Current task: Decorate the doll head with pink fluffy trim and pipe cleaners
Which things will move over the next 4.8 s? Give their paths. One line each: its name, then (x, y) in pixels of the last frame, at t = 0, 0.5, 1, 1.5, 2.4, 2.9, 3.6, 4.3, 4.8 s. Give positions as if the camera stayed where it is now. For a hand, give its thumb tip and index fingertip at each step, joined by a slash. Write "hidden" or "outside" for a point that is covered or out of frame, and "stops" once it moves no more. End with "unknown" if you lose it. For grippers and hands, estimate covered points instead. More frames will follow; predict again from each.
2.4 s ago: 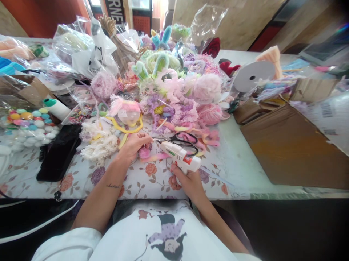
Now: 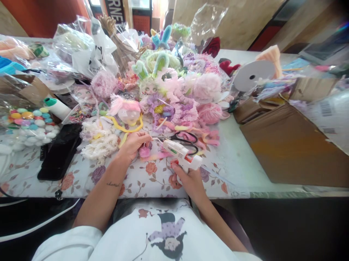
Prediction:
white hot glue gun: (183, 156) (205, 153) (260, 136) (254, 135) stops
white band with two pink pom-poms: (148, 149) (154, 146) (156, 146) (154, 146) (153, 147) (155, 148) stops
left hand: (153, 140)/(149, 143) (155, 139)/(149, 143) (156, 139)/(150, 143) (154, 138)/(149, 143) (155, 140)/(151, 144) (156, 142)/(152, 145) (155, 143)/(153, 145) stops
right hand: (172, 163)/(172, 166) (191, 158)/(188, 159) (245, 139)/(245, 144) (245, 150)/(246, 154) (159, 145)/(157, 142) (161, 142)/(159, 143) (160, 142)/(162, 144) (162, 144)/(161, 145) (165, 143)/(164, 144)

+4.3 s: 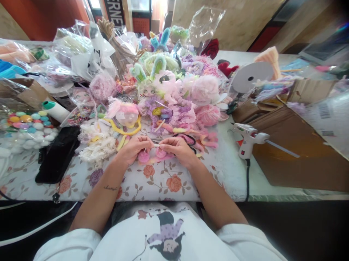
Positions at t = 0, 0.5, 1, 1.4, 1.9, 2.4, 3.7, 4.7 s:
left hand: (153, 146)/(151, 148) (156, 144)/(153, 148) (156, 138)/(153, 147) (157, 136)/(158, 144) (161, 144)/(156, 148) (162, 145)/(156, 147) (162, 144)/(158, 143) (162, 143)/(159, 144)

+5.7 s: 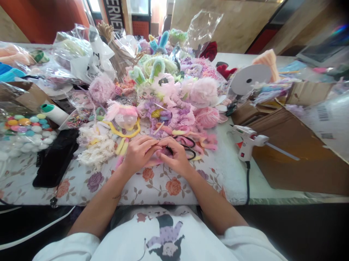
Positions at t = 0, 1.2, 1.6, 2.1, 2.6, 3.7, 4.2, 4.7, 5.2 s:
white band with two pink pom-poms: (155, 154) (153, 153) (153, 154) (155, 154) (155, 155) (155, 158) (156, 159) (157, 159) (164, 150)
left hand: (160, 147)/(159, 145) (163, 151)/(154, 152) (166, 153)/(153, 155) (161, 147)/(155, 146) (160, 150)/(152, 152) (160, 156)/(149, 154) (160, 158)/(150, 149) (161, 160)/(151, 148) (150, 141)/(150, 139)
right hand: (157, 152)/(158, 148) (154, 156)/(153, 153) (154, 157)/(154, 155) (160, 151)/(156, 146) (159, 151)/(157, 151) (163, 153)/(159, 156) (163, 154)/(160, 156) (163, 155)/(160, 157) (168, 143)/(168, 146)

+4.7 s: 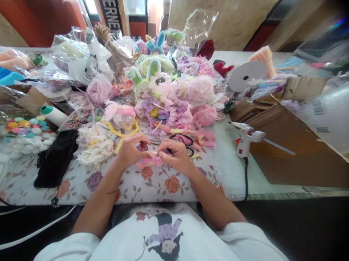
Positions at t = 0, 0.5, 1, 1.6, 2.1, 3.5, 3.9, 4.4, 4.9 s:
white band with two pink pom-poms: (154, 157) (161, 148) (159, 150) (158, 151) (158, 153) (155, 153) (158, 150) (156, 149) (158, 147)
left hand: (158, 158)/(149, 147) (147, 140)/(148, 137) (155, 141)/(154, 142) (159, 146)/(159, 147) (159, 148)/(160, 147) (156, 144)/(156, 146) (156, 143)/(158, 145) (157, 142)/(156, 144) (156, 139)/(157, 142)
right hand: (160, 153)/(158, 155) (165, 141)/(165, 144) (163, 142)/(163, 145) (158, 144)/(160, 144) (160, 141)/(158, 145) (159, 144)/(159, 146) (161, 145)/(161, 147) (159, 142)/(159, 142) (161, 140)/(160, 143)

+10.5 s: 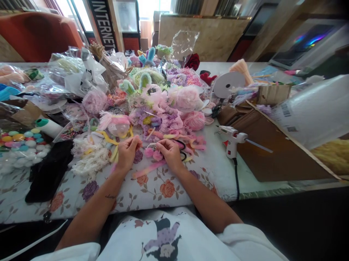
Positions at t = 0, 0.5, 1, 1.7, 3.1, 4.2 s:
left hand: (138, 136)/(140, 144) (146, 144)/(144, 145) (150, 147)/(150, 157) (153, 151)/(151, 159) (149, 144)/(148, 143) (151, 146)/(151, 148)
right hand: (157, 143)/(158, 148) (155, 144)/(156, 146) (153, 149)/(149, 147) (153, 150)/(150, 154) (154, 146)/(154, 144) (154, 147)/(155, 151)

